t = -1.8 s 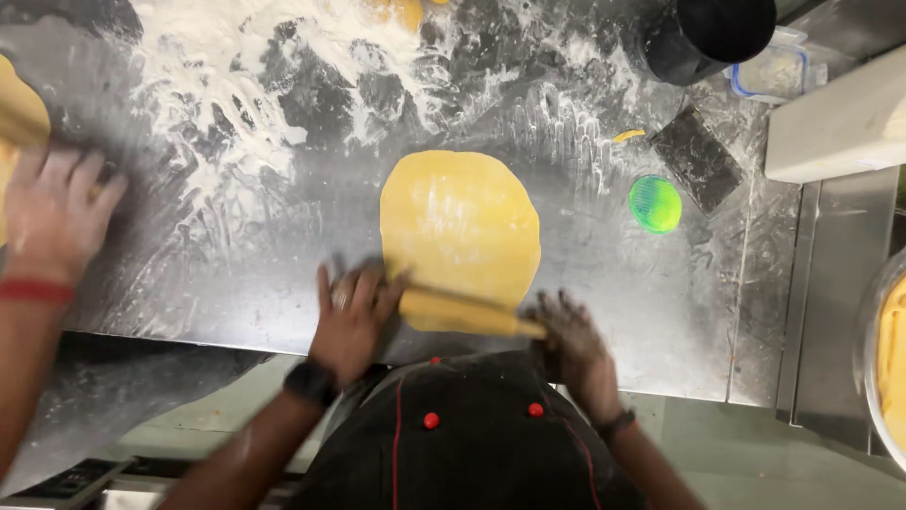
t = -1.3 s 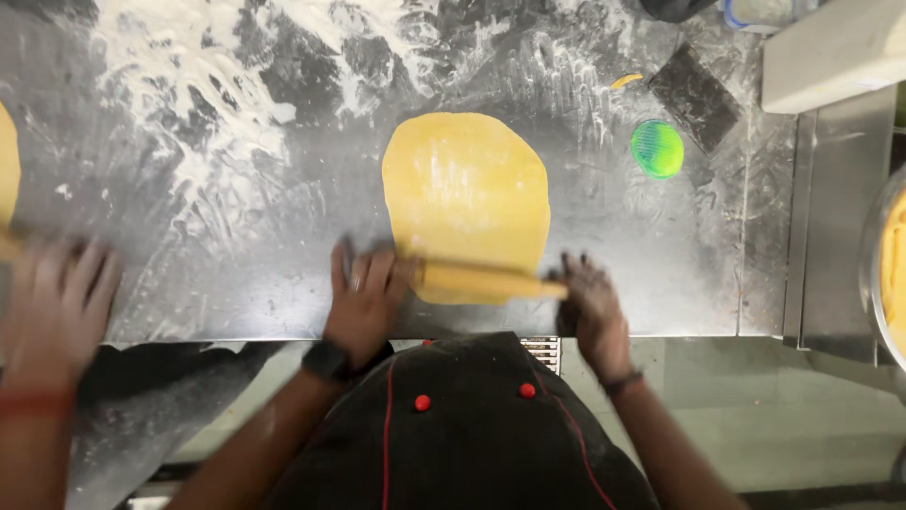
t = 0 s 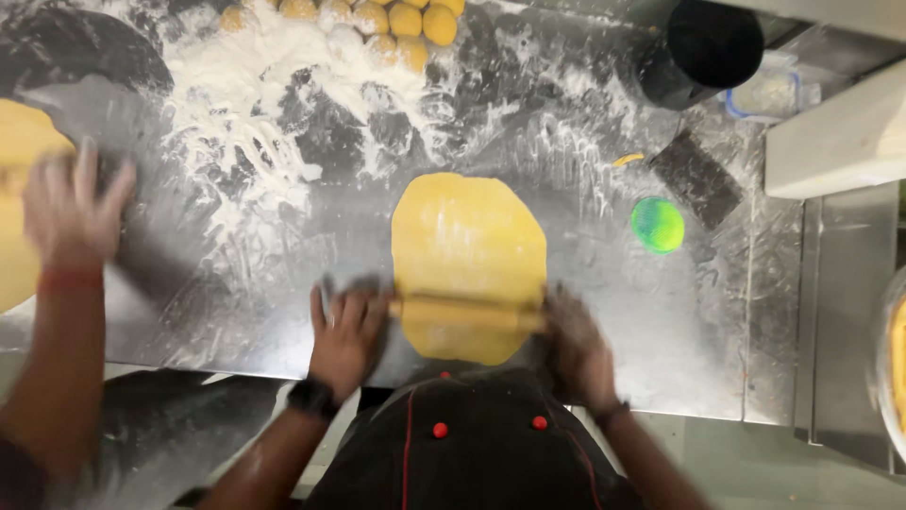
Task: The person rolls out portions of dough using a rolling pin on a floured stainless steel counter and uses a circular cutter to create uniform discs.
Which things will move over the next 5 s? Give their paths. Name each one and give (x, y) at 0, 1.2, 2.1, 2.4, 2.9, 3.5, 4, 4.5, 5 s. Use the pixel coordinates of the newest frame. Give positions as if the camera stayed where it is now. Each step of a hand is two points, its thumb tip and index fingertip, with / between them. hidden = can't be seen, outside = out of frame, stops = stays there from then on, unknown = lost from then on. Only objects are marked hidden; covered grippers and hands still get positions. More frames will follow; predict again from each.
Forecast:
wooden rolling pin: (460, 313) (440, 313) (286, 189) (270, 179) (270, 179) (278, 177) (333, 193) (334, 190) (407, 243)
large yellow dough sheet: (469, 266) (469, 266) (463, 274) (446, 257) (378, 343) (579, 199) (453, 284) (459, 275) (454, 264)
left hand: (381, 307)/(386, 270) (349, 305)/(367, 274) (248, 261)/(239, 248) (270, 291)/(255, 274) (518, 317)/(514, 272) (308, 243)/(254, 203) (289, 248)/(263, 211) (292, 250)/(265, 216) (341, 283)/(336, 258)
right hand: (558, 316)/(547, 288) (528, 350)/(519, 327) (515, 216)/(523, 189) (489, 187)/(487, 186) (498, 277)/(470, 273) (537, 219)/(552, 190) (488, 335)/(486, 284) (416, 278)/(424, 223) (537, 259)/(541, 227)

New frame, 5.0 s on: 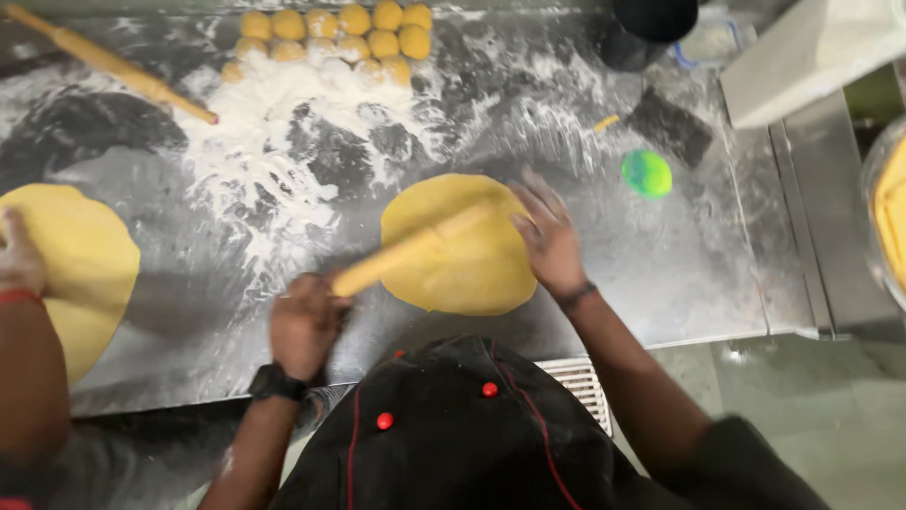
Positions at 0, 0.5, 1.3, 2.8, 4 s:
wooden rolling pin: (396, 256) (432, 186) (453, 271) (451, 324) (424, 322)
left hand: (348, 298)/(339, 276) (363, 198)/(371, 180) (360, 268)/(378, 239) (385, 304)/(407, 281) (351, 327)/(363, 292)
right hand: (512, 229)/(507, 202) (523, 186)/(510, 174) (534, 282)/(522, 266) (531, 345)/(523, 320) (508, 326)/(498, 309)

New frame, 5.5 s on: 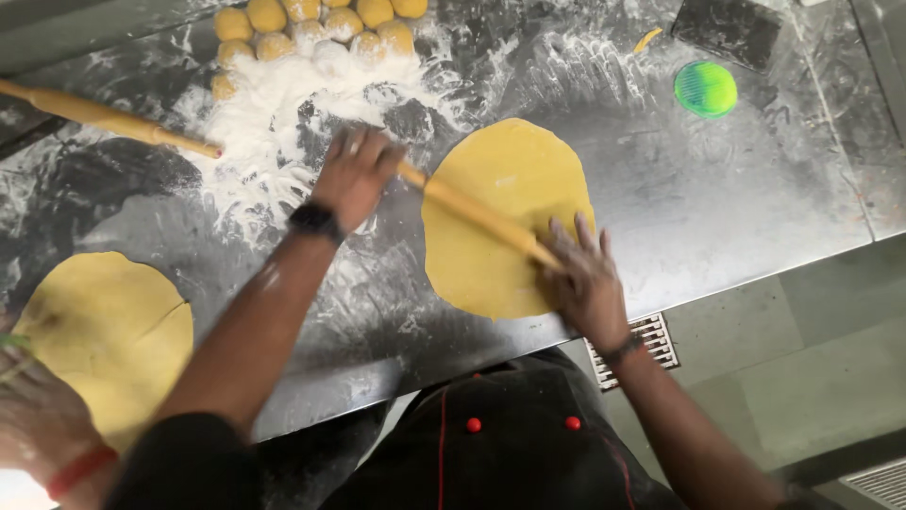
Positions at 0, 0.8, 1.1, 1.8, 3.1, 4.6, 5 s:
wooden rolling pin: (474, 214) (499, 307) (466, 217) (481, 211) (409, 169) (307, 116) (307, 116)
round green plastic cutter: (705, 88) (705, 88) (705, 88) (705, 88) (705, 88) (640, 166) (572, 243)
left hand: (379, 176)/(399, 151) (411, 355)/(420, 320) (429, 304)/(413, 276) (447, 300)/(427, 268) (343, 233)/(339, 219) (364, 178)/(359, 170) (538, 260)/(543, 250)
right hand: (545, 278)/(532, 249) (596, 264)/(569, 254) (526, 145)/(502, 140) (533, 124)/(506, 126) (534, 137)/(524, 107) (638, 164)/(633, 154) (592, 226)/(576, 229)

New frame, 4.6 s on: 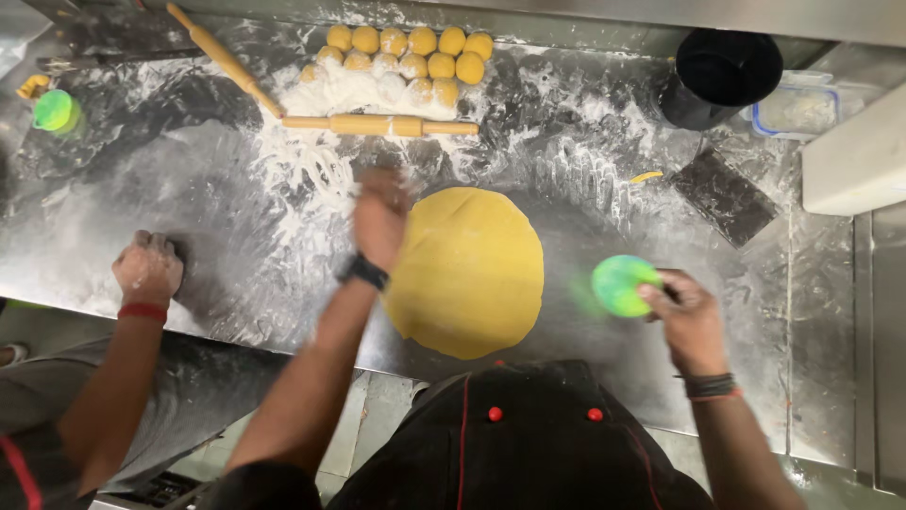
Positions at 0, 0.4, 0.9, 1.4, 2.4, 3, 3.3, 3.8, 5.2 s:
large yellow dough sheet: (464, 272) (464, 272) (464, 272) (464, 272) (464, 272) (464, 272) (464, 272) (476, 280) outside
round green plastic cutter: (624, 286) (526, 316) (506, 311) (524, 182) (514, 315) (512, 247) (643, 245) (686, 240) (686, 240)
left hand: (404, 194)/(404, 187) (507, 325)/(517, 321) (499, 320)/(503, 318) (419, 307)/(415, 263) (407, 294)/(409, 261) (407, 295)/(407, 263) (401, 293)/(393, 260) (370, 312)/(407, 293) (484, 304)/(488, 269)
right hand: (641, 289)/(643, 278) (561, 318)/(547, 314) (532, 320)/(512, 311) (501, 233)/(524, 185) (489, 365)/(494, 319) (502, 301)/(508, 263) (652, 243)/(673, 224) (515, 243)/(519, 242) outside

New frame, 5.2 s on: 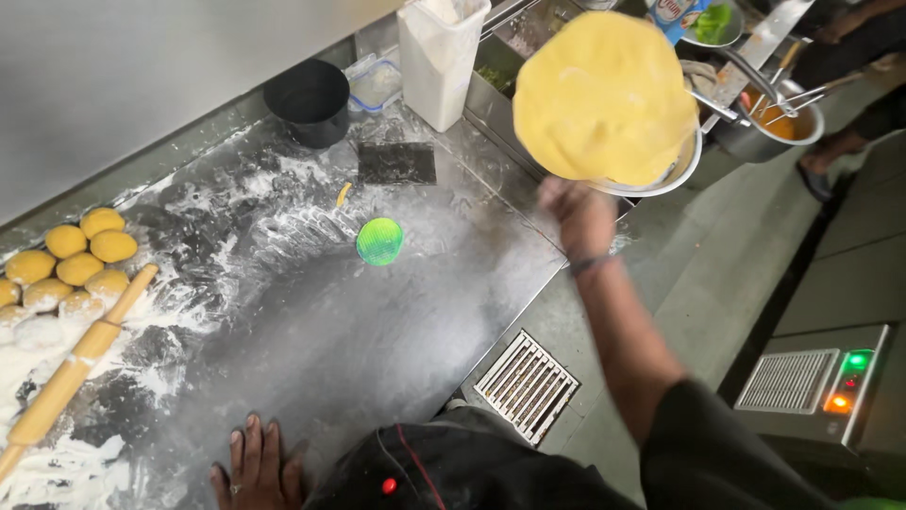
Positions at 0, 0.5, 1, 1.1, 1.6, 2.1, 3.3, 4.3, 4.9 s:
wooden rolling pin: (65, 381) (65, 381) (151, 408) (167, 404) outside outside outside outside outside
large yellow dough sheet: (604, 102) (535, 152) hidden hidden hidden hidden hidden hidden hidden
small yellow dough portion: (113, 246) (113, 246) (135, 268) (140, 273) (164, 297) outside (38, 455) (197, 474) (213, 469)
left hand: (295, 453)/(269, 425) (228, 471)/(173, 451) (144, 433)/(92, 429) (145, 437)/(98, 439) outside outside outside outside outside
right hand: (587, 171)/(573, 183) (315, 298)/(299, 288) (157, 280)/(153, 270) (188, 275)/(192, 269) (154, 316)/(128, 294) outside (92, 484)/(31, 454) (207, 493)/(167, 453) (217, 508)/(199, 505)

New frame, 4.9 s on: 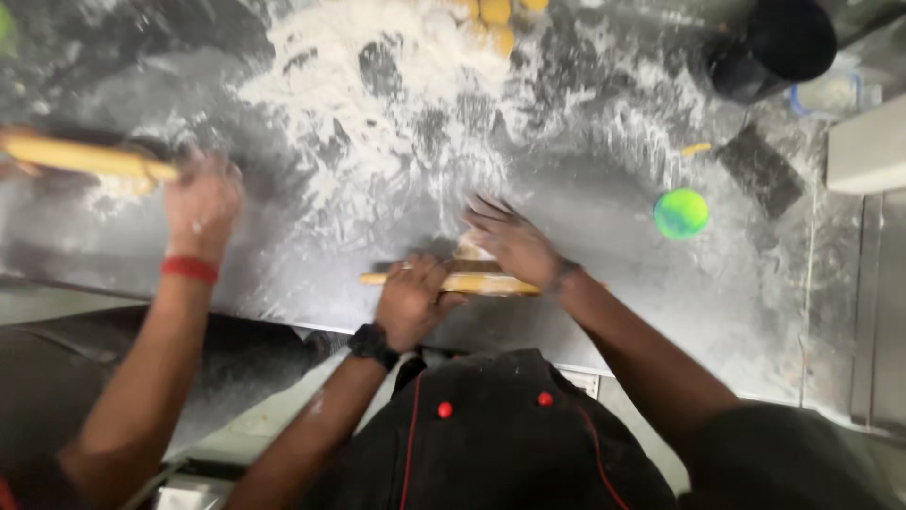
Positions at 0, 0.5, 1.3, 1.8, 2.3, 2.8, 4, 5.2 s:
wooden rolling pin: (470, 283) (484, 194) (499, 246) (499, 203) (484, 167) (484, 195) (472, 213) (475, 234)
left hand: (460, 301)/(453, 264) (444, 191)/(427, 158) (471, 276)/(451, 228) (467, 202)/(449, 159) (451, 156)/(427, 124) (417, 214)/(414, 180) (398, 254)/(386, 222) (410, 271)/(396, 238)
right hand: (473, 253)/(461, 237) (562, 187)/(548, 165) (592, 241)/(566, 219) (587, 201)/(565, 184) (562, 163)/(543, 147) (556, 186)/(533, 173) (546, 193)/(519, 182) (555, 219)/(529, 210)

